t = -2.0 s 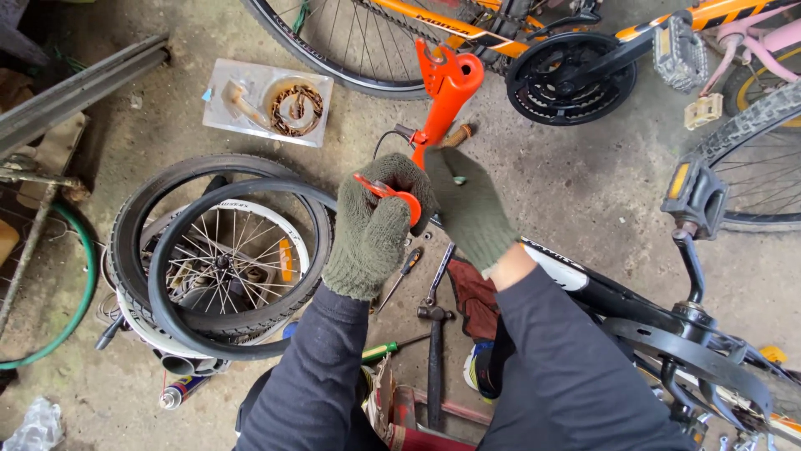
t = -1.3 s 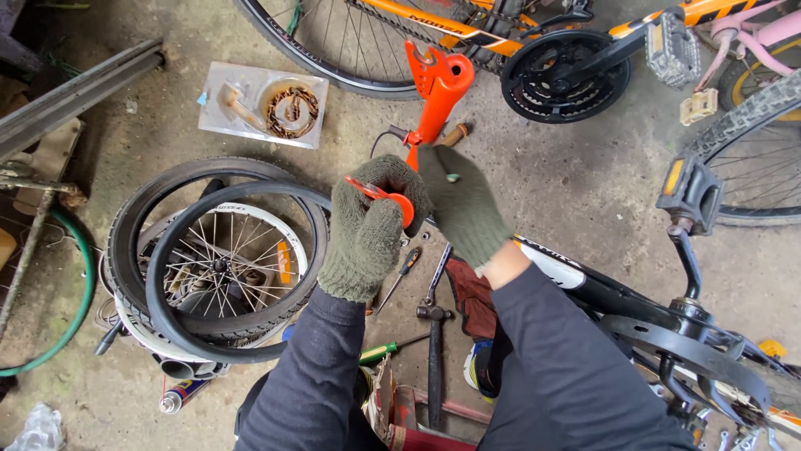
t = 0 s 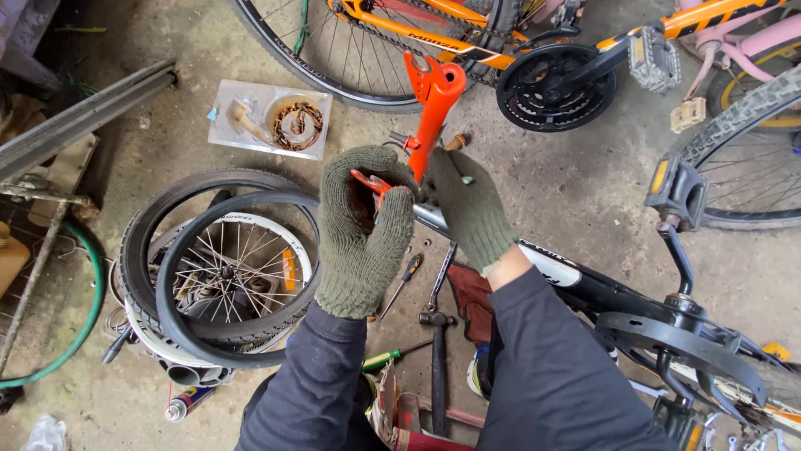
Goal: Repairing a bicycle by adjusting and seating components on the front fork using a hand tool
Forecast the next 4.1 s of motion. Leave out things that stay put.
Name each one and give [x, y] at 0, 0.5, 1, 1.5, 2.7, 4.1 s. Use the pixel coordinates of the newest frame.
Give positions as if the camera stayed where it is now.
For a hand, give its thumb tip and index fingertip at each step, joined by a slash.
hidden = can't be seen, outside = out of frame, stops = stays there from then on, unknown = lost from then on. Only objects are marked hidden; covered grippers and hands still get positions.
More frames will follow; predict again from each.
small hand tool with pale green-tipped handle: [466, 178] [446, 179] [465, 176] [450, 174] [460, 181] [462, 178]
left hand: [403, 197]/[385, 160] [416, 184]/[399, 180] [407, 203]/[390, 181] [407, 199]/[394, 175] [413, 206]/[400, 182] [418, 203]/[406, 181]

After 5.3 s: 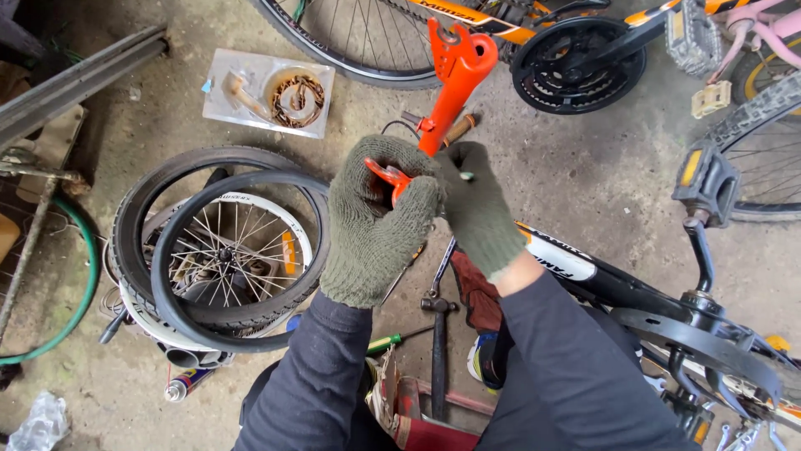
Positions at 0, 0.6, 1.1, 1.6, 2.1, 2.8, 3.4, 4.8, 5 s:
orange bicycle front fork: [431, 138] [429, 141] [430, 138] [431, 139] [435, 141] [437, 139] [432, 143] [442, 136] [447, 128]
small hand tool with pale green-tipped handle: [466, 175] [460, 187] [476, 171] [462, 173] [463, 186] [444, 182] [454, 182] [447, 160] [430, 168]
left hand: [428, 192]/[419, 171] [424, 195]/[417, 173] [424, 195]/[420, 174] [432, 186]/[423, 176] [425, 196]/[422, 176] [426, 195]/[422, 173] [421, 195]/[417, 175] [430, 172]/[428, 180] [425, 178]/[422, 174]
right hand: [433, 153]/[440, 159] [429, 160]/[431, 167] [437, 148]/[443, 155] [427, 147]/[434, 153] [442, 201]/[437, 177] [420, 198]/[422, 174] [434, 198]/[428, 176] [440, 167]/[428, 173] [422, 168]/[422, 170]

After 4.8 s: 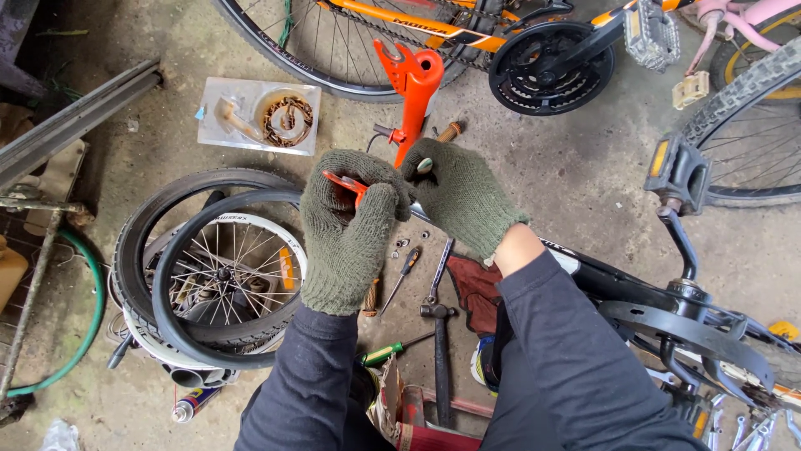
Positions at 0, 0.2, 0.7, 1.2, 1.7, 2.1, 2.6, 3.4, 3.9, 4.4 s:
orange bicycle front fork: [405, 143] [410, 135] [408, 143] [410, 136] [408, 136] [410, 136] [408, 132] [415, 120] [419, 117] [408, 143]
small hand tool with pale green-tipped handle: [424, 165] [409, 174] [423, 172] [410, 167] hidden hidden hidden hidden hidden [439, 151]
left hand: [396, 176]/[397, 184] [394, 182]/[391, 179] [401, 179]/[400, 185] [394, 197]/[391, 179] [390, 201]/[388, 181] [402, 190]/[396, 182] [394, 179]/[392, 186] [394, 174]/[394, 181] stops
right hand: [418, 173]/[407, 179] [400, 175]/[402, 176] [405, 172]/[407, 157] [380, 186]/[391, 162] [383, 179]/[378, 162] [392, 185]/[382, 162] [394, 169]/[396, 155] [392, 179]/[385, 140] [385, 171]/[391, 133] [424, 162]/[430, 144]

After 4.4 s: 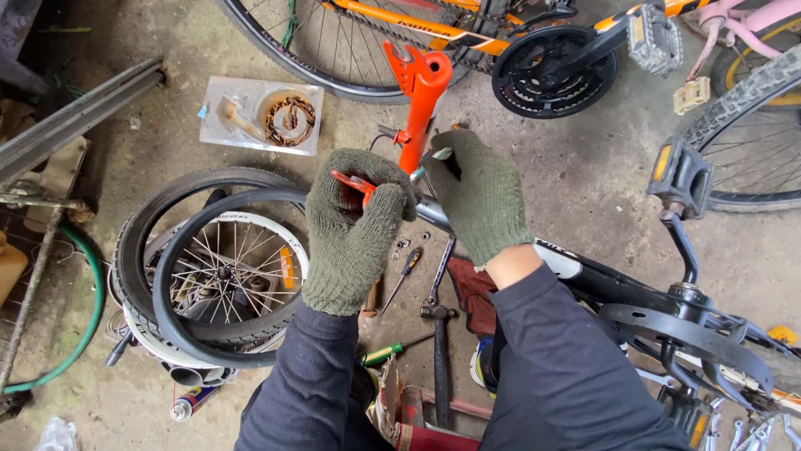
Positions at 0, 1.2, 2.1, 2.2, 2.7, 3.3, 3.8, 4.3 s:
small hand tool with pale green-tipped handle: [442, 154] [451, 178] [435, 188] [433, 193] [454, 189] [440, 199] [474, 175] [435, 182]
left hand: [403, 177]/[405, 184] [394, 201]/[394, 181] [403, 179]/[407, 180] [397, 172]/[417, 180] [391, 181]/[400, 176] [398, 199]/[393, 184] [403, 188]/[406, 193] [394, 188]/[397, 190]
right hand: [427, 164]/[434, 147] [429, 153]/[422, 164] [411, 167]/[411, 163] [411, 169]/[407, 166] [422, 163]/[423, 166] [409, 199]/[406, 185] [458, 152]/[437, 180] [405, 194]/[413, 184]

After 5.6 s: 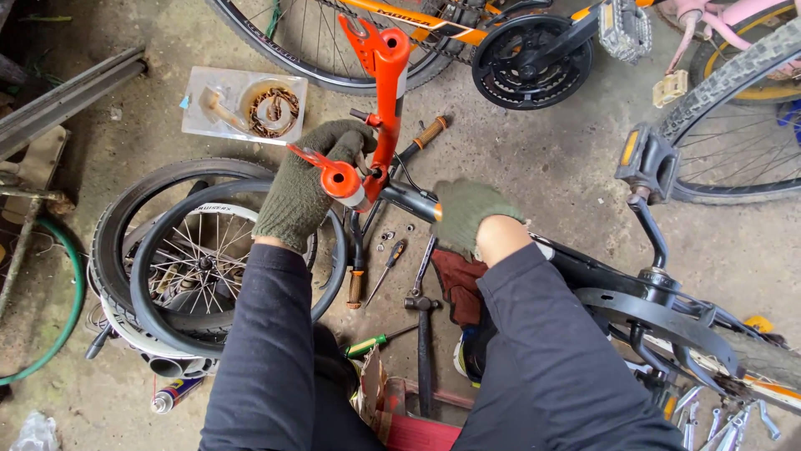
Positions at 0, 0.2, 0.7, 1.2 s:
left hand: [355, 142]/[368, 139] [363, 147]/[372, 144] [369, 170]/[374, 150] [375, 191]/[373, 152]
right hand: [428, 227]/[438, 186] [425, 231]/[436, 196] [416, 214]/[421, 185] [365, 188]/[375, 167]

